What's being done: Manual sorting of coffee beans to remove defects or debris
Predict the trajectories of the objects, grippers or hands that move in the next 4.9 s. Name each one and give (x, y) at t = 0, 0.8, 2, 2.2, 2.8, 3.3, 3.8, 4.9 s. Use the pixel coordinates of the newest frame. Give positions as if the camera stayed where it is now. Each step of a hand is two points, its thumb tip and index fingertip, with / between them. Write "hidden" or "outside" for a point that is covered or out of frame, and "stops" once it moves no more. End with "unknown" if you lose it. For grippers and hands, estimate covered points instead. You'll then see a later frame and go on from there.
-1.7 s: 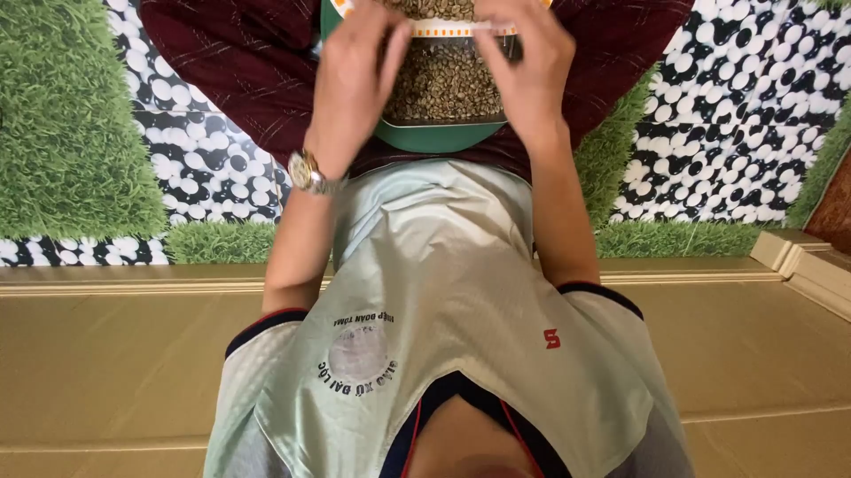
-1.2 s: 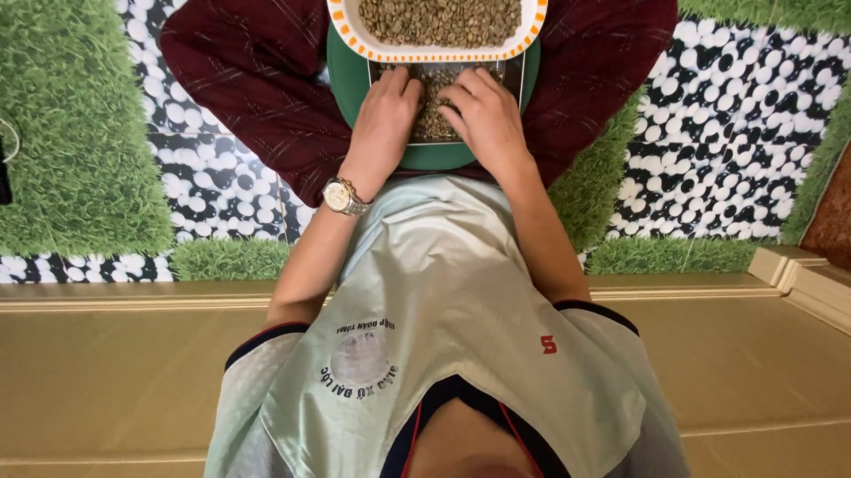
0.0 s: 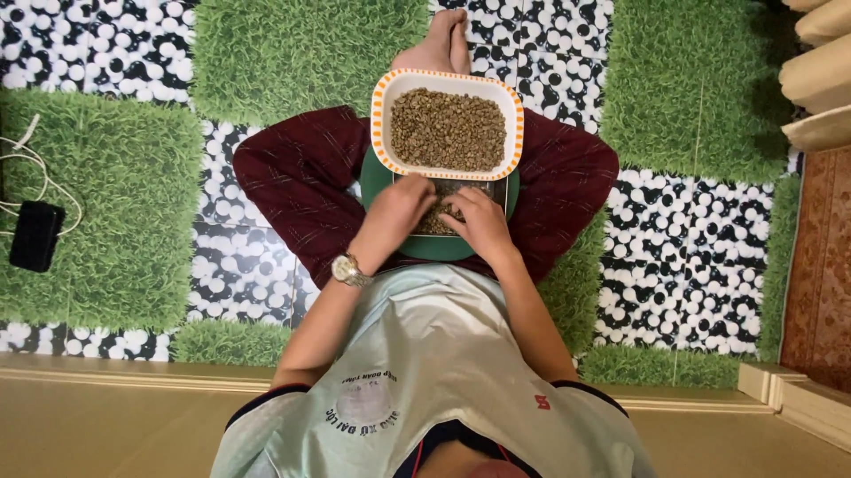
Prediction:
right hand: (444, 211)/(447, 201) (440, 216)/(444, 211) (443, 211)/(442, 208) (442, 211)/(442, 208) (448, 201)/(449, 196) (437, 200)/(439, 201) (438, 202)/(440, 200) (456, 193)/(460, 193)

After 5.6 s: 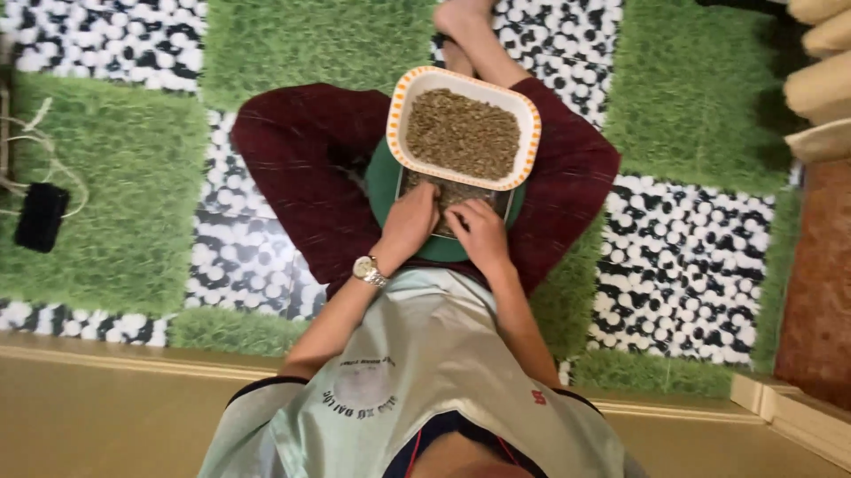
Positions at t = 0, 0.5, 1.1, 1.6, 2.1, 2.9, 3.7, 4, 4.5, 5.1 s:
left hand: (432, 207)/(435, 194) (433, 209)/(432, 203) (433, 210)/(433, 204) (437, 211)/(437, 200) (439, 209)/(437, 200) (441, 209)/(438, 203) (442, 206)/(437, 204) (441, 206)/(435, 204) (438, 212)/(433, 209) (399, 101)/(399, 95)
right hand: (449, 211)/(449, 212) (448, 211)/(454, 202) (446, 215)/(450, 214) (452, 210)/(453, 207) (453, 207)/(453, 204) (451, 201)/(455, 202) (447, 204)/(453, 205) (447, 202)/(452, 203) (455, 185)/(466, 188) (456, 204)/(458, 191)

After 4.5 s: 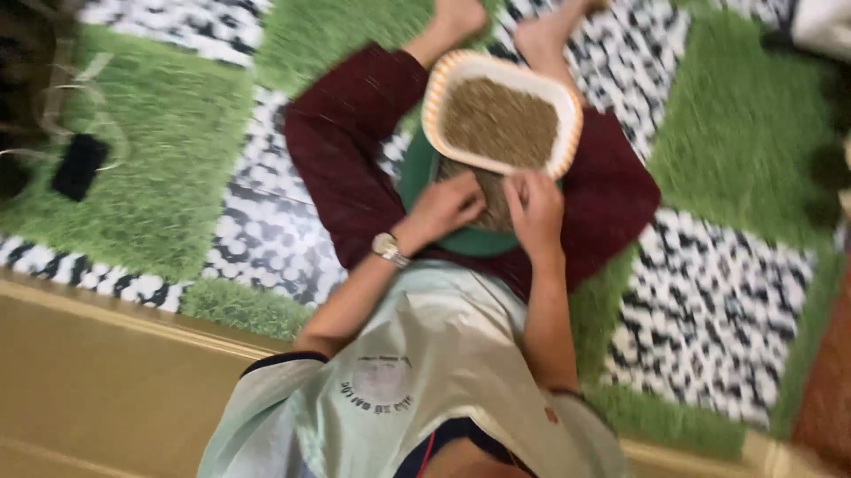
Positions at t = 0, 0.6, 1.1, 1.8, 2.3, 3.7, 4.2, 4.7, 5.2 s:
left hand: (481, 206)/(475, 202) (463, 88)/(463, 81) (481, 202)/(477, 190) (479, 190)/(487, 186) (485, 197)/(491, 188) (478, 176)/(467, 167) (478, 201)/(484, 194) (474, 200)/(483, 194) (482, 193)/(486, 194)
right hand: (504, 182)/(514, 187) (500, 202)/(505, 189) (494, 208)/(499, 202) (492, 203)/(497, 198) (502, 211)/(505, 203) (499, 207)/(504, 201) (520, 152)/(526, 138) (497, 205)/(502, 199) (498, 214)/(502, 210)

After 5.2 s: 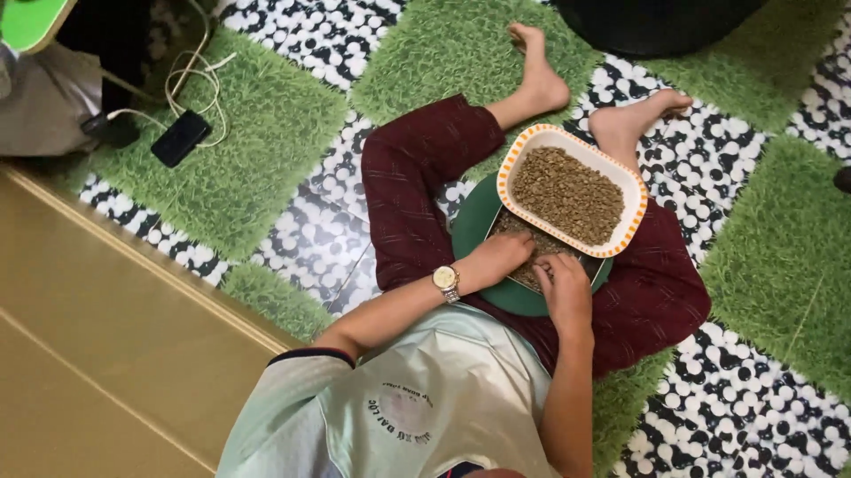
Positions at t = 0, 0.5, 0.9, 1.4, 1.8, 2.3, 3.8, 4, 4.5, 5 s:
left hand: (522, 246)/(526, 249) (527, 267)/(519, 261) (526, 263)/(521, 256) (521, 255)/(521, 257) (529, 219)/(537, 219) (525, 182)/(530, 186) (524, 255)/(523, 256) (524, 257)/(523, 256) (522, 264)/(523, 259) (537, 264)/(521, 262)
right hand: (534, 270)/(538, 266) (561, 226)/(573, 223) (541, 273)/(546, 267) (533, 268)/(539, 266) (541, 268)/(542, 268) (569, 212)/(569, 213) (536, 261)/(537, 260) (537, 261)/(538, 260) (536, 263)/(537, 260) (562, 228)/(565, 228)

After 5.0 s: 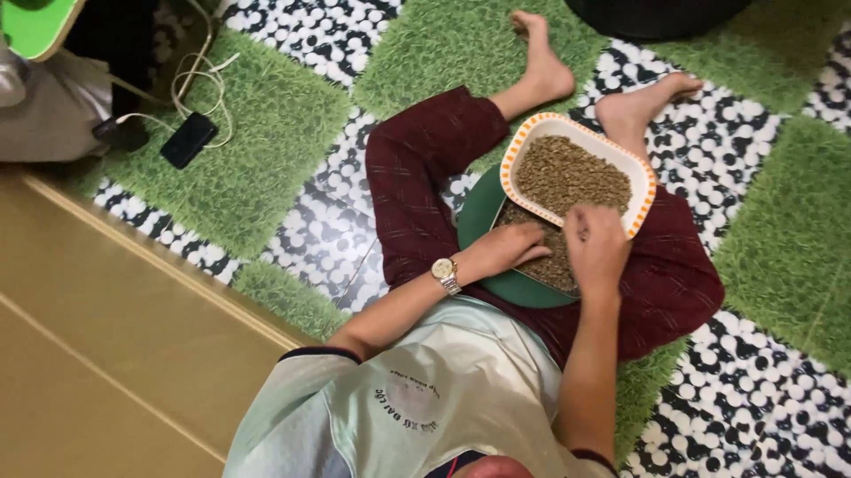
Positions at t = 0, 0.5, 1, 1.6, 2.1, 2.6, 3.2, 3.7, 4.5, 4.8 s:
small pale coffee bean: hidden hidden hidden hidden hidden (540, 247) (542, 245) (552, 223) hidden hidden
left hand: (548, 252)/(531, 251) (548, 183)/(548, 163) (524, 242)/(526, 235) (525, 252)/(530, 239) (529, 250)/(527, 244) (537, 250)/(530, 247) (538, 251)/(532, 249) (546, 230)/(540, 226) (526, 247)/(525, 233) (518, 245)/(534, 233)
right hand: (573, 215)/(575, 215) (539, 257)/(548, 246) (535, 252)/(539, 248) (536, 252)/(540, 249) (541, 249)/(541, 248) (544, 245)/(542, 248) (546, 248)/(544, 247) (553, 229)/(554, 228) (546, 261)/(551, 252) (542, 259)/(546, 251)

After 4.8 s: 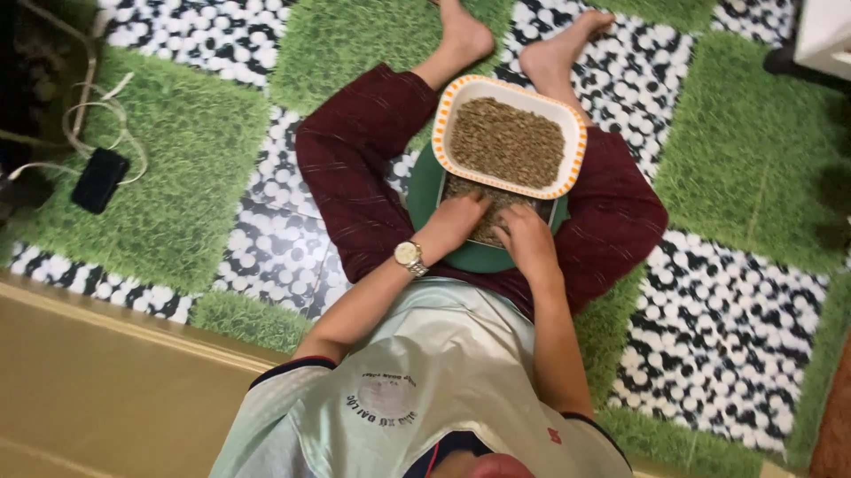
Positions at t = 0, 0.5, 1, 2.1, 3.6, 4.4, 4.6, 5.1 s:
left hand: (472, 218)/(485, 203) (472, 224)/(481, 209) (478, 226)/(480, 215) (491, 217)/(483, 218) (494, 205)/(487, 202) (481, 215)/(478, 207) (481, 209)/(478, 203) (474, 206)/(482, 202)
right hand: (497, 229)/(499, 220) (497, 226)/(497, 221) (498, 225)/(501, 223) (507, 202)/(508, 199) (529, 176)/(527, 180) (492, 221)/(494, 213) stops

